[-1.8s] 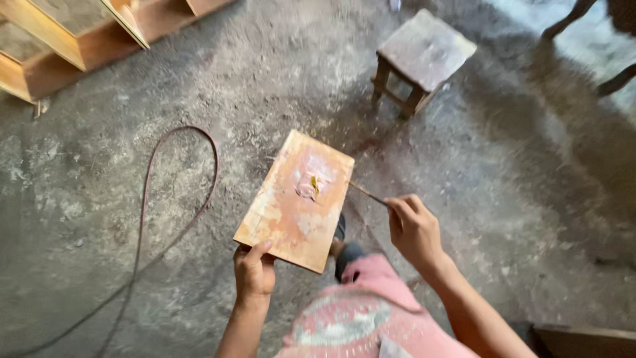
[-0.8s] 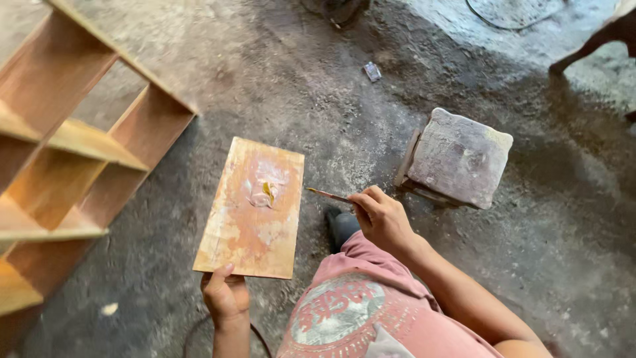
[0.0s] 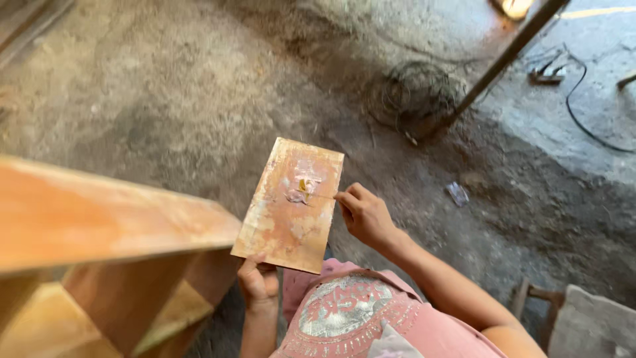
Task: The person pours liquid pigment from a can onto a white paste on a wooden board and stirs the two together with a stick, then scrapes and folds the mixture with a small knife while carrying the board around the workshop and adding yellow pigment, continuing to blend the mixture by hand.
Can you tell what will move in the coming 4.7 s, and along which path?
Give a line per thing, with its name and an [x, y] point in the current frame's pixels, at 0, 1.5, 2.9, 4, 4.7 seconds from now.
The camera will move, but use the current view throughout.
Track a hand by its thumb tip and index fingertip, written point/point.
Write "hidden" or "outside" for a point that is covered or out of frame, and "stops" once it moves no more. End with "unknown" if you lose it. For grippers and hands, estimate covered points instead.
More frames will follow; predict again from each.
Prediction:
rectangular wooden mixing board: [292, 205] outside outside outside outside
small black-handled knife: [330, 198] outside outside outside outside
left hand: [262, 253]/[254, 229] outside outside outside outside
right hand: [344, 206]/[338, 199] outside outside outside outside

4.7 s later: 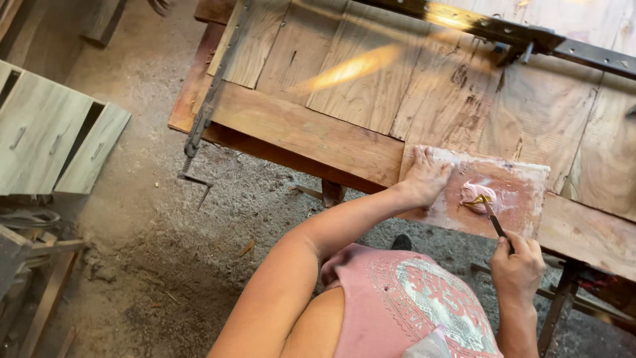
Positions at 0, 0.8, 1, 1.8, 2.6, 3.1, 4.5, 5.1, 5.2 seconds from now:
small black-handled knife: [495, 221] [493, 220] [492, 220] [498, 213] [495, 213] [505, 215] [505, 219] [509, 196] [510, 198]
right hand: [504, 238]/[506, 235] [503, 239]/[504, 230] [502, 238]/[504, 230] [506, 228]/[509, 225] [504, 229]/[506, 225] [512, 232]/[514, 229] [513, 237]/[516, 230] [516, 217]/[520, 204] [516, 217]/[519, 207]

